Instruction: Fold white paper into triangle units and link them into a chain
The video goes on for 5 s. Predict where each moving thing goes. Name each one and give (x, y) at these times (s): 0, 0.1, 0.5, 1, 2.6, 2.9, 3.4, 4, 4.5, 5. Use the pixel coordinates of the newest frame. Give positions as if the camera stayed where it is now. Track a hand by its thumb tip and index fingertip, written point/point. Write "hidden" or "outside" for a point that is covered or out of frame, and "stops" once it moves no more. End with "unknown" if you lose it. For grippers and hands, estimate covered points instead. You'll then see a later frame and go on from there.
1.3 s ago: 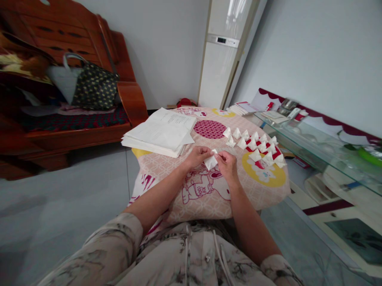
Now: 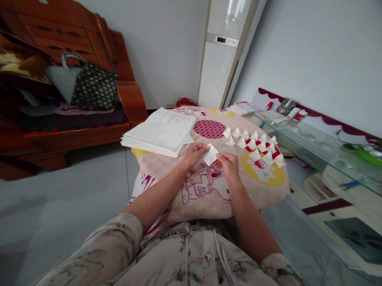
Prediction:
small folded white paper: (211, 156) (211, 155) (215, 156) (218, 154) (218, 156) (219, 154) (216, 165) stops
left hand: (211, 147)/(207, 154) (211, 148)/(207, 154) (217, 158)/(212, 156) (215, 153)/(209, 157) (222, 166)/(215, 169) (217, 160)/(212, 165) (212, 165)/(216, 165) (213, 174)/(217, 175) (212, 174)/(218, 175) (209, 176)/(210, 178)
right hand: (215, 153)/(215, 159) (216, 152)/(215, 158) (220, 154)/(218, 154) (225, 151)/(223, 151) (224, 153)/(224, 155) (224, 153)/(224, 156) (218, 160)/(218, 162) (222, 168)/(220, 167) (218, 160)/(215, 160) (216, 160)/(212, 158)

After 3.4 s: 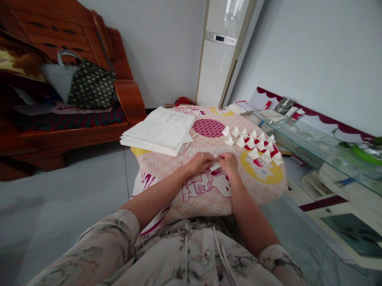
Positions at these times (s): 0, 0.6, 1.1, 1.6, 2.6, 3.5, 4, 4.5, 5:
left hand: (211, 164)/(215, 163) (212, 172)/(216, 173) (212, 172)/(217, 173) (209, 174)/(209, 176) (210, 151)/(211, 153) (208, 150)/(214, 149) (213, 166)/(217, 166) unknown
right hand: (217, 158)/(217, 161) (222, 166)/(219, 165) (218, 158)/(214, 158) (215, 158)/(211, 157) (218, 154)/(216, 156) (220, 160)/(222, 162) (219, 165)/(220, 166) (219, 169)/(215, 168) (218, 161)/(219, 165)

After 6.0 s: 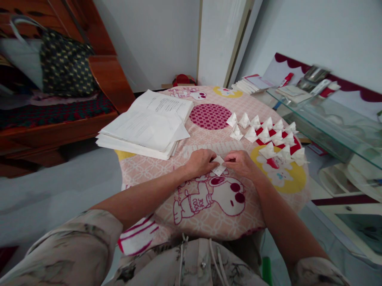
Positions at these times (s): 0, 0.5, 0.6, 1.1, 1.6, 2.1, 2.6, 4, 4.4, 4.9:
left hand: (217, 163)/(212, 164) (209, 161)/(207, 164) (208, 161)/(206, 164) (207, 160)/(202, 162) (204, 160)/(202, 164) (204, 161)/(202, 164) (207, 160)/(204, 163) (211, 170)/(220, 169) stops
right hand: (223, 163)/(228, 167) (223, 161)/(225, 164) (223, 160)/(225, 164) (222, 160)/(225, 164) (222, 160)/(226, 165) (222, 160)/(225, 164) (222, 159)/(224, 164) (221, 159)/(223, 163) (221, 159)/(223, 163) (224, 155)/(230, 165)

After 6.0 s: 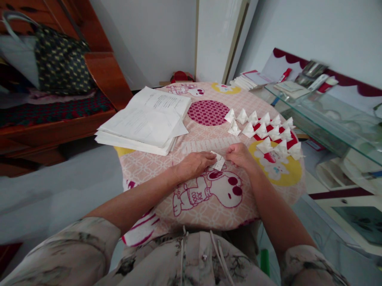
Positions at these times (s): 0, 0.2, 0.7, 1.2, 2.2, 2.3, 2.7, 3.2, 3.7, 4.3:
small folded white paper: (218, 161) (218, 161) (218, 162) (218, 161) (213, 162) (213, 162) (212, 161) (212, 157) (210, 155) (214, 160)
right hand: (226, 158)/(226, 158) (228, 155)/(227, 154) (221, 158)/(219, 158) (219, 153)/(216, 154) (212, 159)/(214, 156) (211, 159)/(214, 156) (209, 159)/(211, 155) (212, 161)/(214, 156) (217, 156)/(213, 158) (220, 156)/(222, 154)

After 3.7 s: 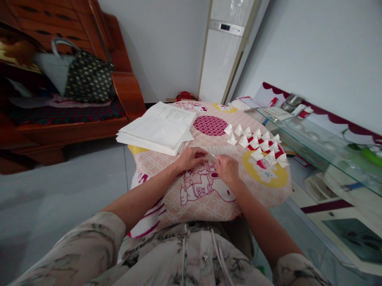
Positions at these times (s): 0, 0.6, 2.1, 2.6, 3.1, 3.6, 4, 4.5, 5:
left hand: (207, 160)/(209, 157) (212, 161)/(215, 157) (212, 171)/(213, 169) (210, 165)/(209, 167) (209, 161)/(205, 165) (208, 162)/(205, 164) (208, 162)/(206, 162) (209, 164)/(217, 169) (210, 164)/(218, 168)
right hand: (218, 160)/(214, 162) (221, 159)/(222, 159) (219, 168)/(215, 171) (220, 165)/(220, 169) (220, 162)/(222, 166) (219, 163)/(220, 165) (219, 163)/(220, 165) (222, 164)/(224, 166) (221, 163)/(223, 165)

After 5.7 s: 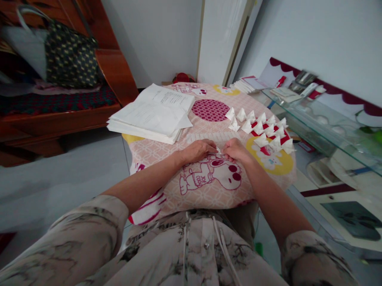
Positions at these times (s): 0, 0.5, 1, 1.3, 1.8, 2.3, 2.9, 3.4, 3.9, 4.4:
small folded white paper: (218, 150) (218, 149) (220, 151) (216, 150) (214, 149) (213, 148) (212, 148) (216, 134) (216, 127) (217, 127)
left hand: (210, 153)/(219, 157) (211, 152)/(220, 156) (209, 152)/(218, 156) (209, 150)/(217, 153) (208, 150)/(216, 152) (211, 153)/(218, 142) (202, 150)/(211, 140) (212, 140)/(208, 142) (215, 132)/(212, 135) (216, 126)/(211, 133)
right hand: (220, 152)/(223, 154) (220, 152)/(221, 152) (229, 151)/(228, 151) (217, 152)/(216, 152) (217, 151)/(216, 152) (217, 153)/(215, 152) (214, 152)/(214, 146) (218, 136)/(224, 140) (218, 130)/(221, 137) (220, 129)/(220, 138)

